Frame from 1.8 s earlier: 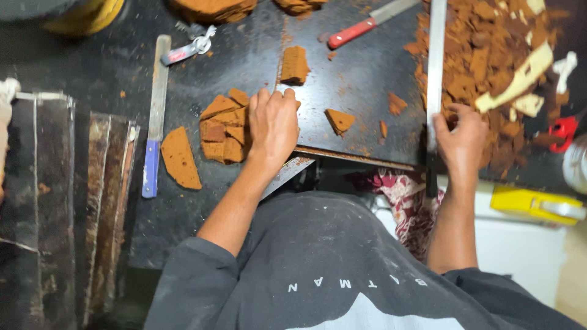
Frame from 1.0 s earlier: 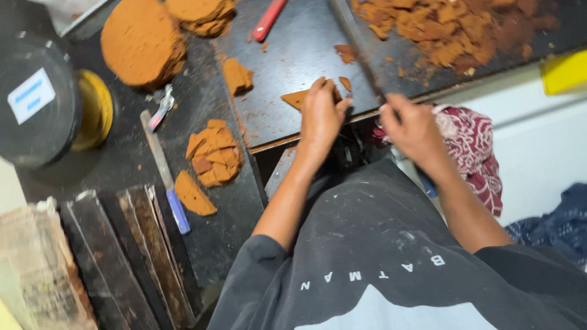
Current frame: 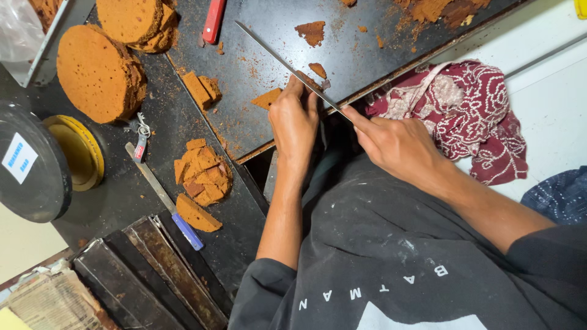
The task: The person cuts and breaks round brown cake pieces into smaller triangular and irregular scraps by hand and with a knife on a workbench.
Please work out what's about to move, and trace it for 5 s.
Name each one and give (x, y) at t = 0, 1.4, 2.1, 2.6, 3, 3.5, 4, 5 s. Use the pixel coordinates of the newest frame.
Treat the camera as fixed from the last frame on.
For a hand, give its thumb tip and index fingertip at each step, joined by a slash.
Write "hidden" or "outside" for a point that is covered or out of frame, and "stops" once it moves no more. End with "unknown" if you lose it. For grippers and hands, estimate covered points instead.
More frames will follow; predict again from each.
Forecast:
long serrated knife with dark handle: (295, 72) (308, 58) (281, 44) stops
triangular brown cake piece: (305, 87) (301, 91) (251, 119) (267, 104) (223, 120) (216, 134) (220, 135) (259, 35)
left hand: (313, 94)/(304, 79) (294, 112)/(290, 84) (251, 127)/(228, 121) (228, 145)/(192, 133) (196, 157)/(180, 150) (197, 163)/(177, 153) (190, 175)/(174, 166) (198, 199)/(173, 193)
right hand: (363, 133)/(348, 107) (383, 95)/(376, 72) (314, 65)/(310, 51) (252, 111)/(248, 101) (223, 130)/(207, 116) (211, 138)/(199, 137) (215, 141)/(206, 134) (255, 46)/(248, 25)

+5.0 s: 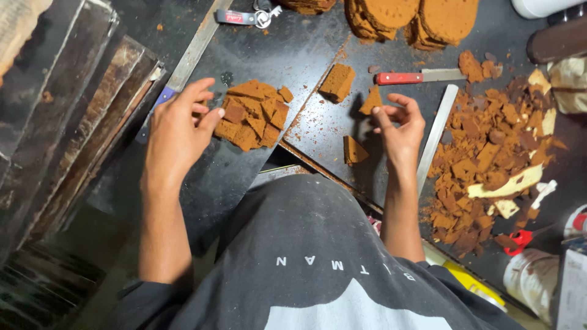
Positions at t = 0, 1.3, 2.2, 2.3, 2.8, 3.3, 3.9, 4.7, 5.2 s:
triangular brown cake piece: (371, 102) (395, 114) stops
triangular brown cake piece: (354, 150) (354, 150) (354, 150) (354, 150) (354, 150) hidden hidden (376, 152) (373, 153)
half-moon brown cake slice: hidden (225, 113) (212, 106) (211, 106) (211, 110) (223, 113) (223, 114) (217, 125) (196, 122)
small brown cake bit: (286, 94) (286, 94) (300, 79) (300, 81) (293, 88) (285, 92) (291, 90) stops
left hand: (220, 112)/(211, 78) (223, 115)/(219, 108) (209, 109)/(205, 103) (208, 107)/(204, 103) (206, 108)/(206, 102) (216, 111)/(214, 102) (216, 110)/(213, 97) (214, 118)/(196, 105) (253, 113)/(235, 93)
right hand: (374, 109)/(386, 97) (340, 138)/(344, 123) (305, 87)/(308, 74) (305, 88)/(310, 78) (302, 92)/(301, 82) (297, 101)/(293, 89) (311, 103)/(296, 77) (379, 148)/(383, 133) (321, 164)/(318, 145)

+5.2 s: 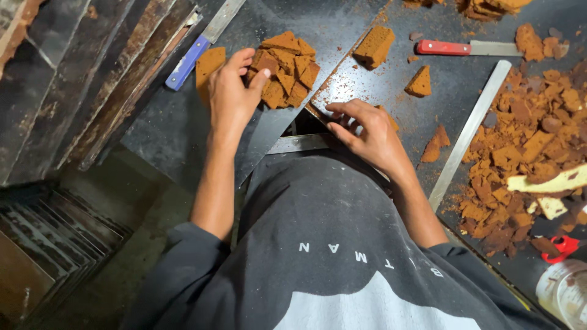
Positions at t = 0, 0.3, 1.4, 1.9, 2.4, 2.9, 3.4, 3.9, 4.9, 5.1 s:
left hand: (266, 73)/(249, 51) (262, 65)/(250, 48) (289, 91)/(268, 75) (287, 85)/(269, 86) (283, 79)/(270, 78) (271, 73)/(273, 63) (271, 79)/(280, 66) (243, 74)/(241, 53) (260, 94)/(253, 61) (260, 94)/(253, 59)
right hand: (330, 127)/(328, 106) (330, 129)/(330, 111) (334, 128)/(334, 108) (340, 129)/(342, 111) (340, 130)/(342, 112) (336, 133)/(337, 114) (333, 133)/(334, 115) (329, 134)/(328, 117) (311, 136)/(308, 112) (320, 124)/(319, 105)

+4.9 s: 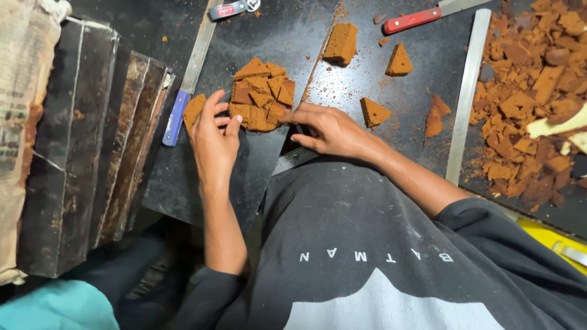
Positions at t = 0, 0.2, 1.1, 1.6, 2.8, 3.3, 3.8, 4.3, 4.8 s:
triangular brown cake piece: (374, 113) (374, 113) (374, 113) (374, 113) (374, 113) (366, 124) (344, 108) (340, 98) (337, 103)
left hand: (238, 118)/(222, 92) (239, 119)/(221, 91) (237, 112)/(220, 85) (214, 106)/(198, 84) (319, 94)/(316, 68) (365, 126)/(367, 111) (347, 117)/(341, 96) (347, 108)/(346, 78) (345, 114)/(343, 84)
right hand: (295, 140)/(284, 120) (299, 127)/(292, 110) (294, 116)/(296, 85) (416, 78)/(422, 72) (535, 131)/(530, 130) (431, 130)/(435, 123) (531, 143)/(533, 141) (476, 138)/(502, 125) (471, 99)/(512, 84)

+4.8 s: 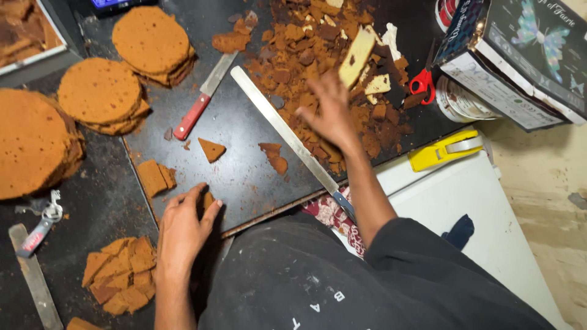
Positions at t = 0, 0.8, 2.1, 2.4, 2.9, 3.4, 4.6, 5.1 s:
triangular brown cake piece: (207, 200) hidden hidden hidden hidden hidden (203, 188) (203, 188)
irregular brown cake scrap: hidden hidden hidden hidden hidden hidden (234, 172) (223, 187)
small pale yellow cake piece: (378, 84) (378, 84) (378, 84) (378, 84) (365, 82) (368, 83) hidden hidden
left hand: (219, 203)/(200, 183) (205, 214)/(190, 199) (212, 207)/(196, 196) (210, 208)/(195, 195) (205, 209)/(191, 200) (207, 206)/(194, 199) (239, 175)/(237, 164) (227, 191)/(222, 184)
right hand: (304, 109)/(319, 79) (249, 99)/(260, 73) (380, 88)/(382, 75) (358, 121)/(371, 107) (374, 103)/(382, 91) (324, 96)/(321, 78) (245, 169)/(242, 160) (245, 155)/(239, 143)

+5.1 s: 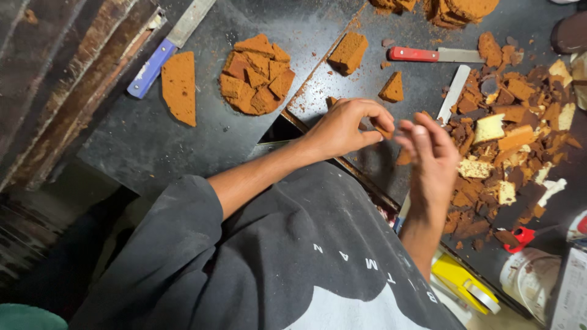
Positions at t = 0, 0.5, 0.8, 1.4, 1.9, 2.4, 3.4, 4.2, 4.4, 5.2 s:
half-moon brown cake slice: (180, 87) (180, 87) (180, 87) (180, 87) (180, 87) (180, 87) (180, 87) (180, 87) (180, 87) (183, 74)
irregular brown cake scrap: (383, 129) (380, 112) (385, 120) (395, 126) (390, 118) (387, 118) (304, 99) (291, 82) (292, 81) (285, 74)
left hand: (381, 135)/(387, 127) (375, 123)/(378, 105) (377, 119)/(386, 110) (389, 128)/(397, 115) (383, 119)/(390, 108) (380, 118)/(386, 107) (243, 80)/(232, 64) (233, 94)/(227, 74) (233, 91)/(225, 71) (196, 87)/(157, 69)
right hand: (419, 132)/(419, 119) (387, 122)/(390, 112) (396, 125)/(400, 111) (417, 121)/(413, 120) (404, 122)/(401, 119) (405, 112)/(406, 111) (310, 101)/(309, 105) (295, 84)/(296, 75) (300, 83)/(303, 71) (395, 84)/(400, 78)

